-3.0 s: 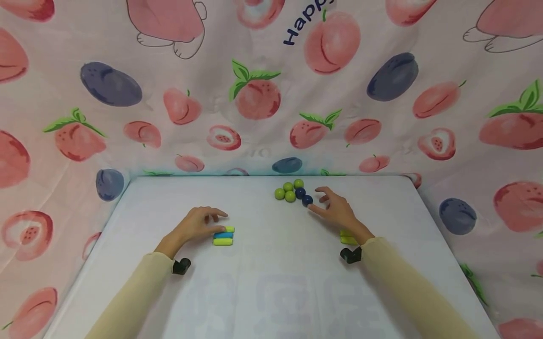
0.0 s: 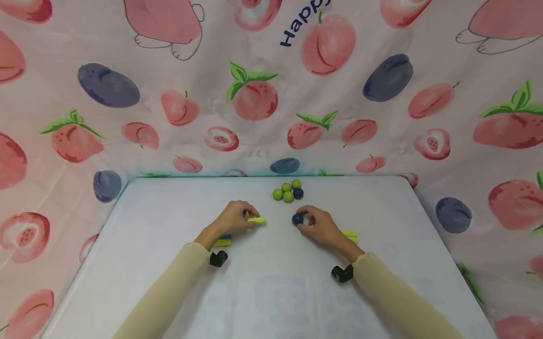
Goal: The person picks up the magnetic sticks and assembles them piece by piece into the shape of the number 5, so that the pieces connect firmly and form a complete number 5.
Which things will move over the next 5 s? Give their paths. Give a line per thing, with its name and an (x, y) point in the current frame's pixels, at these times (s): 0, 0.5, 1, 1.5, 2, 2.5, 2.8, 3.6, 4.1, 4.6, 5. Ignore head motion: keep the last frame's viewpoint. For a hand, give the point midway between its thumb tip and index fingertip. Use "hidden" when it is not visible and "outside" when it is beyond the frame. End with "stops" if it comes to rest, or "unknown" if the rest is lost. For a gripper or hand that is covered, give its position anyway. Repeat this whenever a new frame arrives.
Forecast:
yellow magnetic stick: (257, 220) (272, 220) (281, 219) (284, 219) stops
green magnetic ball: (277, 195) (277, 195) (277, 195) (277, 195) (277, 195) (277, 195) (277, 195) (278, 194) (273, 197) (270, 207) (269, 214)
left hand: (259, 221) (275, 220) (284, 219) (285, 220) (287, 218) (281, 197) (280, 193) (280, 194) (275, 196) (272, 207) (271, 214)

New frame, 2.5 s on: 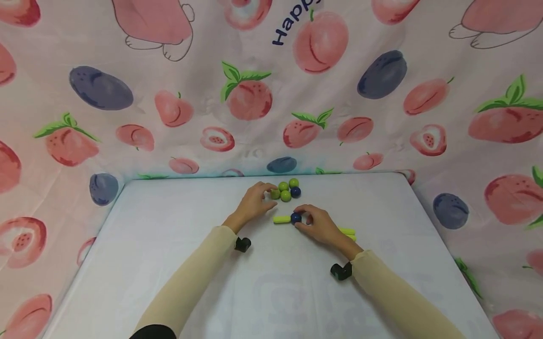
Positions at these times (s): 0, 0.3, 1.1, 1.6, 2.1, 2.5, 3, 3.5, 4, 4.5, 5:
green magnetic ball: (275, 194) (275, 194) (275, 193) (270, 196) (267, 207) (266, 214) (267, 215) (270, 216) stops
left hand: (278, 196) (277, 192) (277, 193) (272, 196) (270, 206) (269, 213) (269, 216) (272, 216) stops

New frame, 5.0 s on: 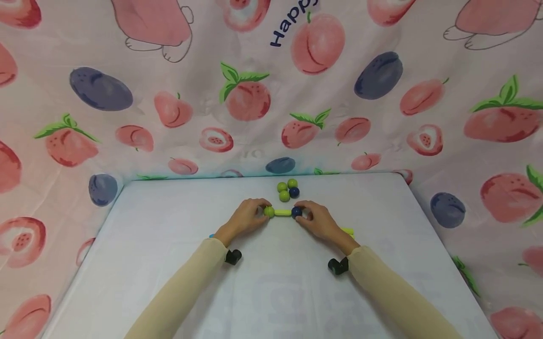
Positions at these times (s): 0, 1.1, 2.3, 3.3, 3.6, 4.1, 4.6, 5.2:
light blue magnetic stick: hidden (223, 238) (219, 233) (219, 231) (219, 228) (231, 223) (247, 223) (265, 221)
left hand: (272, 212) (251, 215) (224, 230) (223, 231) (224, 228) (235, 224) (252, 222) (268, 221)

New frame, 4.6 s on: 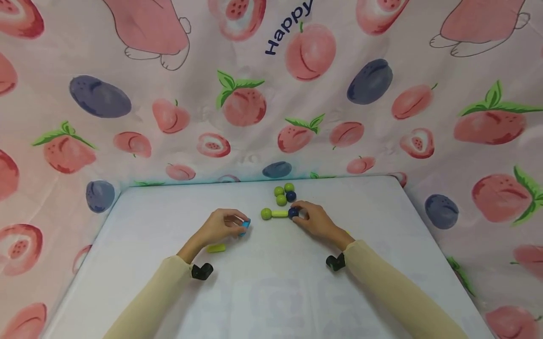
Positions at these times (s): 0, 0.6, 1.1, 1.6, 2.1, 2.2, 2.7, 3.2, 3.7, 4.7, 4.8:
light blue magnetic stick: (244, 226) (262, 225) (264, 225) stops
left hand: (249, 226) (265, 224) (268, 224) (269, 224) (269, 225) (269, 225) (269, 227) (269, 227) (269, 225) (281, 199) (283, 199)

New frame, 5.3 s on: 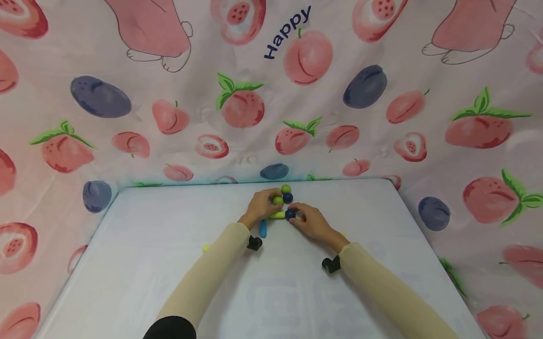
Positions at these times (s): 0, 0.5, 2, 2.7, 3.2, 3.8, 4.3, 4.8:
green magnetic ball: (277, 201) (277, 200) (270, 204) (260, 219) (262, 234) (260, 235) stops
left hand: (283, 200) (282, 200) (274, 203) (263, 218) (265, 234) (262, 236) stops
right hand: (290, 214) (290, 213) (291, 211) (291, 209) (291, 209) (291, 209) (287, 206) (271, 217)

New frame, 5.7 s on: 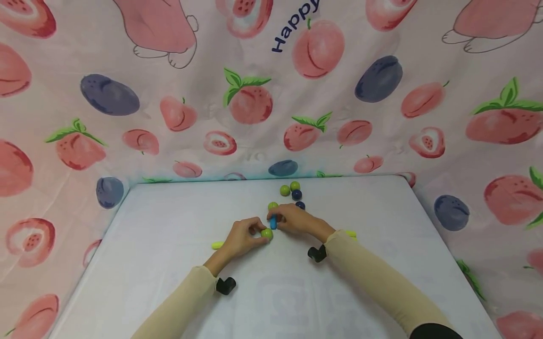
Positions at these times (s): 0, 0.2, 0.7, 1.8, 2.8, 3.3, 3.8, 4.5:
right hand: (274, 222) (273, 221) (273, 220) (274, 220) (319, 217) (338, 225) (344, 231) (343, 231)

